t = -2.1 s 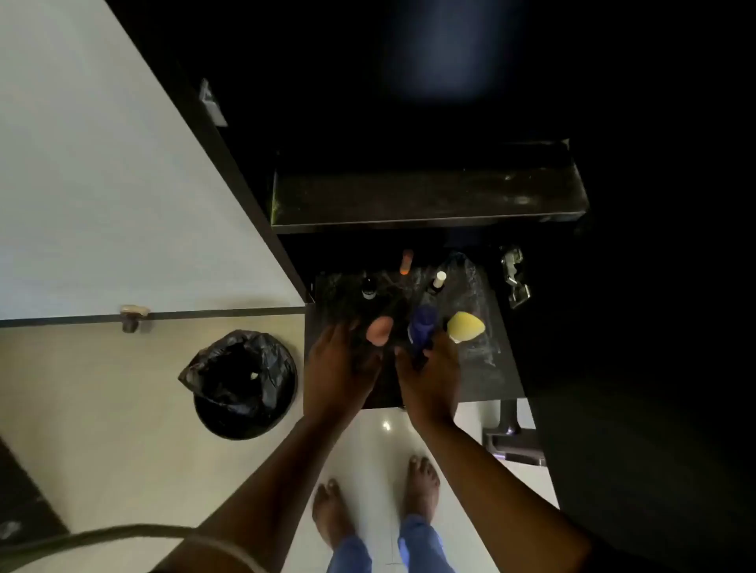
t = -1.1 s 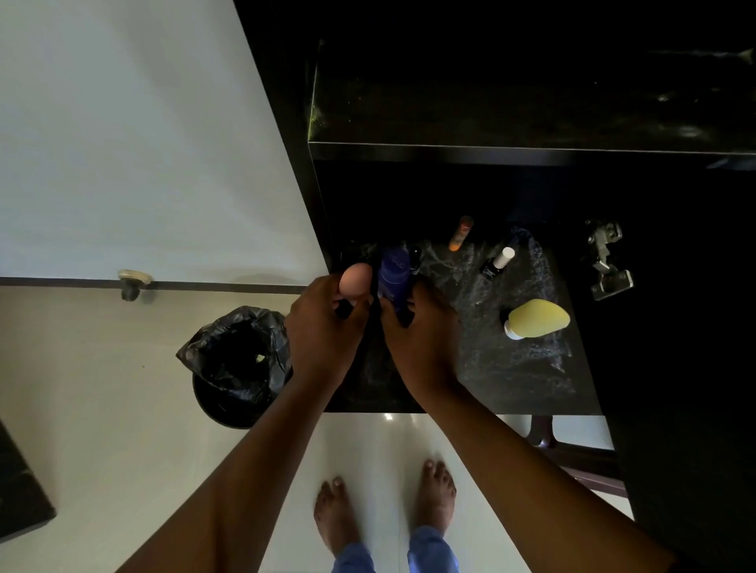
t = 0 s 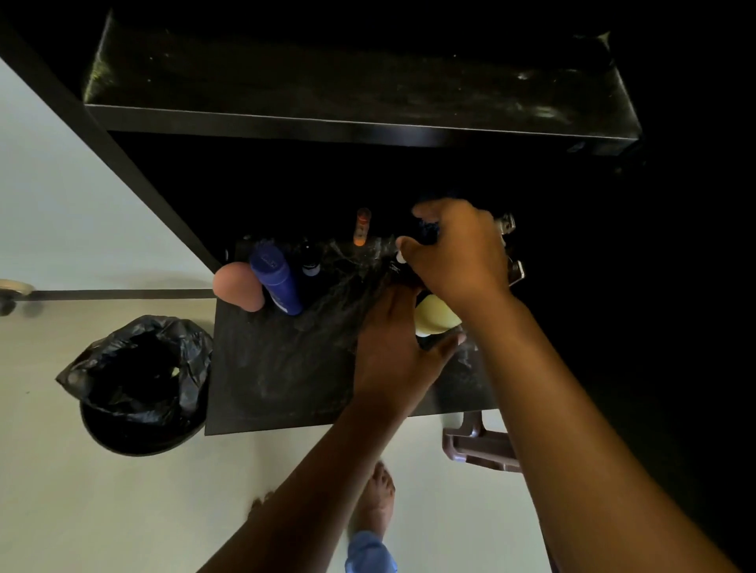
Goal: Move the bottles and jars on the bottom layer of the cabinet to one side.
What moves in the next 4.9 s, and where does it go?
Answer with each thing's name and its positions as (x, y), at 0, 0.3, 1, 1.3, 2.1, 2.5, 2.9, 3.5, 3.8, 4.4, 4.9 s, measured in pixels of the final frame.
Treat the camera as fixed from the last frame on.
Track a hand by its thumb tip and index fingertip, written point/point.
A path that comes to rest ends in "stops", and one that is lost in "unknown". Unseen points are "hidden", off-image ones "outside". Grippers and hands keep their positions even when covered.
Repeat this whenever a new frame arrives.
yellow squeeze bottle: (436, 315) (438, 317) (243, 363) (232, 343) (233, 336) stops
white-capped nail polish bottle: (400, 259) (399, 253) (315, 330) (292, 341) (288, 334) stops
small dark bottle with black cap: (311, 260) (311, 260) (311, 260) (311, 260) (311, 260) (316, 257) (372, 266) (433, 301) (435, 311) (356, 380) (293, 381)
orange lip balm tube: (361, 227) (361, 227) (361, 227) (361, 227) (361, 227) (361, 227) (361, 227) (352, 205) (378, 236) (284, 397) (239, 389)
left hand: (465, 333)/(427, 278) (462, 327)/(430, 299) (279, 360)/(233, 324) (267, 342)/(216, 312) (265, 360)/(190, 315) (249, 399)/(194, 371) (377, 324)/(382, 298) (376, 234)/(353, 213) (367, 240)/(374, 233) (293, 407)/(292, 374) (245, 397)/(233, 376)
right hand: (396, 237)/(416, 206) (396, 261)/(401, 237) (310, 337)/(313, 301) (280, 342)/(295, 311) (334, 325)/(339, 292) (311, 270)/(308, 241) (370, 279)/(356, 269) (423, 311)/(428, 292) (424, 321)/(432, 301) (346, 394)/(357, 365) (286, 395)/(289, 364)

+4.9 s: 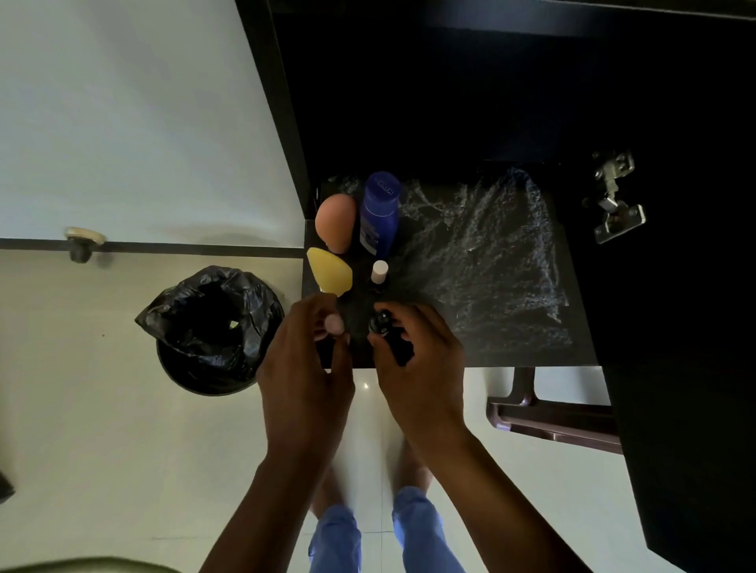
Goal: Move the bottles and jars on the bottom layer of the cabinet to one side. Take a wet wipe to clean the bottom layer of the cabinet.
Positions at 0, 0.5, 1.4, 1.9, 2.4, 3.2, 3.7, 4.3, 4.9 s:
left hand: (342, 332)/(335, 309) (339, 349)/(301, 301) unknown
right hand: (378, 335)/(382, 304) (383, 349)/(392, 301) unknown

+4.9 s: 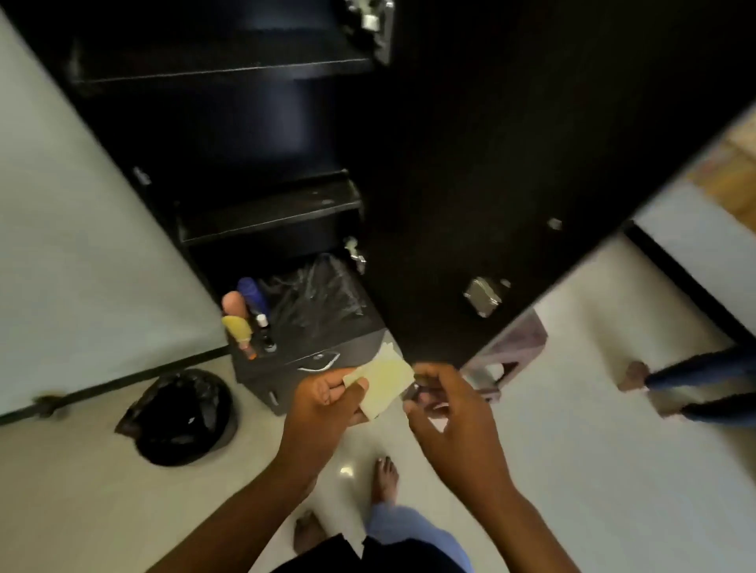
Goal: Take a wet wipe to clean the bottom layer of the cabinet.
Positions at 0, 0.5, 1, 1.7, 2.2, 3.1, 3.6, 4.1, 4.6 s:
pale yellow wet wipe: (379, 380) (309, 354) (318, 288) (325, 276) (321, 278) (311, 261) (312, 268) (327, 254) (340, 277)
left hand: (362, 382)/(369, 375) (297, 360)/(308, 358) (316, 321)/(299, 300) (324, 335)/(288, 300) stops
right hand: (405, 401)/(412, 368) (330, 383)/(307, 362) (320, 284)/(317, 278) (325, 303)/(319, 278) (314, 300)/(309, 276) (296, 281)/(304, 264) (301, 289)/(305, 273) (309, 270)/(321, 255) (320, 297)/(337, 278)

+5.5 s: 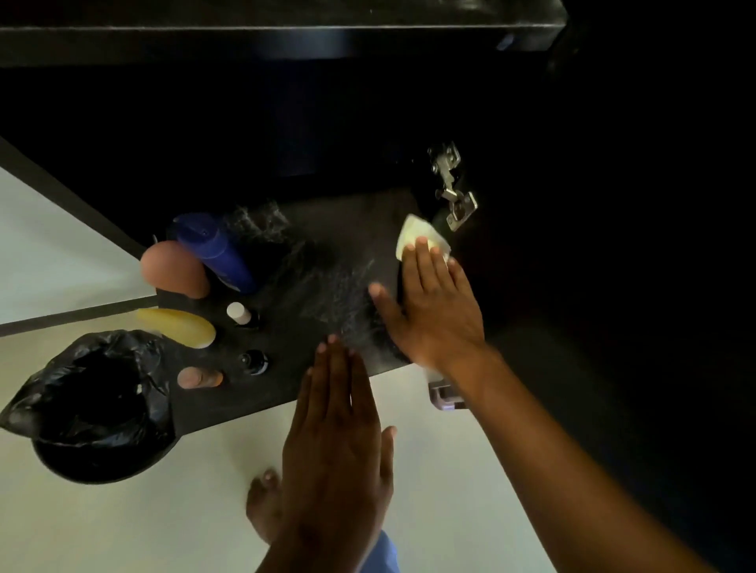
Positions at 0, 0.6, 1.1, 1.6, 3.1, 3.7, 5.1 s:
pale yellow wet wipe: (422, 240) (427, 330) (449, 315) (398, 266) (316, 314) (275, 201) (292, 375)
left hand: (398, 449)/(347, 359) (376, 465)/(329, 391) (363, 483)/(310, 402) (355, 479)/(299, 406) (377, 477)/(306, 399) (366, 481)/(303, 405) (260, 485)/(182, 435)
right hand: (379, 285)/(413, 242) (395, 391)/(408, 339) (412, 365)/(431, 324) (377, 319)/(391, 273) (323, 386)/(317, 327) (280, 247)/(272, 205) (285, 450)/(294, 383)

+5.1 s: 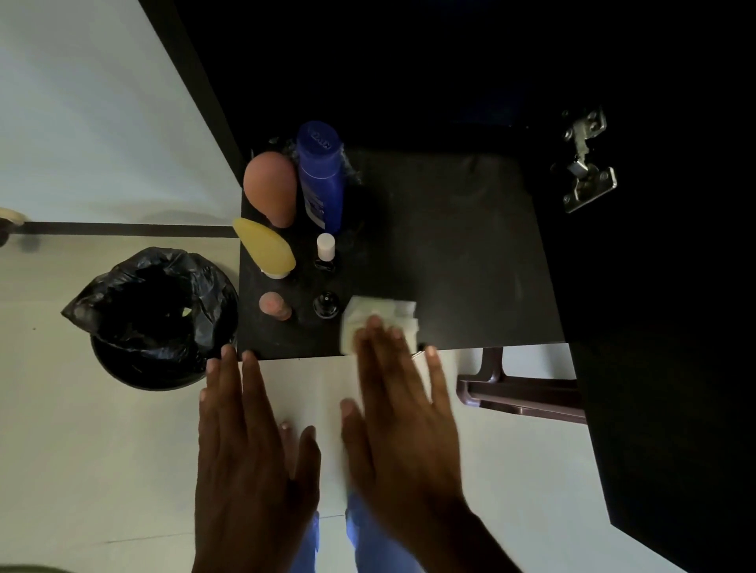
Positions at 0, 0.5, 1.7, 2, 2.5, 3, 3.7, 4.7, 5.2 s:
small dark bottle with black cap: (326, 306) (326, 306) (326, 306) (326, 306) (326, 306) (327, 303) (505, 177) (512, 150) (512, 150)
orange lip balm tube: (275, 306) (275, 306) (275, 306) (275, 306) (275, 306) (276, 306) (457, 176) (475, 127) (475, 127)
pale yellow wet wipe: (379, 324) (442, 303) (479, 157) (419, 297) (377, 289) (363, 287) stops
left hand: (310, 427)/(245, 358) (314, 422)/(245, 352) (317, 403)/(248, 332) (315, 397)/(247, 335) (286, 365)/(236, 309) (294, 325)/(274, 303) (458, 175)/(459, 178) (437, 218)/(465, 173) (292, 248)/(223, 196)
right hand: (347, 399)/(364, 334) (419, 369)/(430, 315) (444, 207)/(465, 167) (396, 370)/(404, 309) (351, 358)/(369, 298) (313, 312)/(331, 290) (487, 191)/(505, 164) (452, 272)/(491, 234) (310, 265)/(342, 237)

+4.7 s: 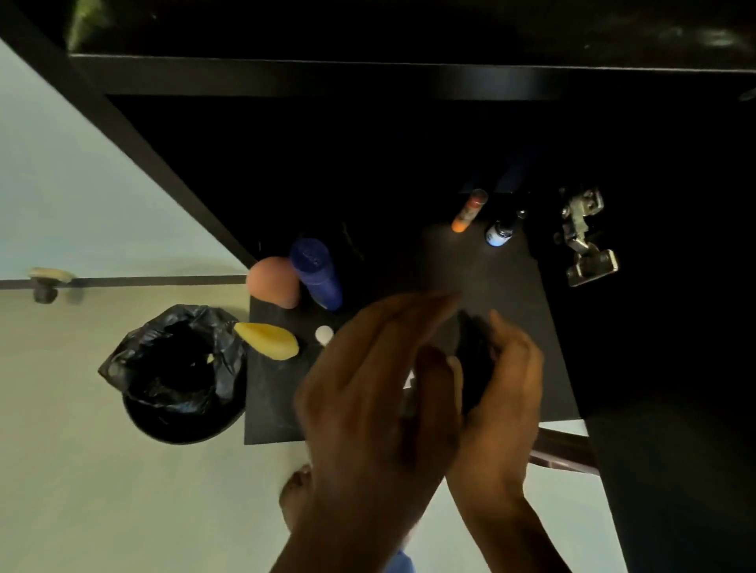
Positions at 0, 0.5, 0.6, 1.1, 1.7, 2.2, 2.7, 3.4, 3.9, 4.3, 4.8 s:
peach squeeze bottle: (274, 282) (274, 282) (274, 282) (274, 282) (274, 282) (274, 282) (274, 282) (350, 277) (495, 293) stops
blue lotion bottle: (317, 273) (317, 273) (317, 273) (317, 273) (317, 273) (317, 273) (317, 273) (450, 274) (557, 293) stops
yellow squeeze bottle: (268, 340) (268, 340) (268, 340) (373, 367) (481, 244) stops
white-capped nail polish bottle: (325, 337) (325, 337) (325, 337) (414, 319) (523, 253) stops
pale yellow wet wipe: (410, 379) (410, 379) (410, 379) (410, 379) (410, 379) (410, 379) (410, 379) (410, 379) (410, 379) (410, 379) (385, 377)
left hand: (419, 338)/(442, 302) (289, 350)/(226, 304) (294, 353)/(239, 305) (405, 392)/(348, 320) (503, 251)/(461, 201) (496, 273)/(442, 218) (279, 336)/(224, 330) (356, 293)/(338, 267) (501, 299)/(501, 271) (495, 305)/(487, 268) (324, 359)/(316, 302)
right hand: (451, 356)/(487, 318) (311, 353)/(342, 321) (308, 346)/(337, 322) (396, 328)/(410, 317) (513, 254)/(519, 259) (511, 288)/(537, 261) (332, 331)/(374, 274) (418, 296)/(440, 275) (528, 306)/(558, 291) (520, 334)/(570, 304) (348, 408)/(360, 366)

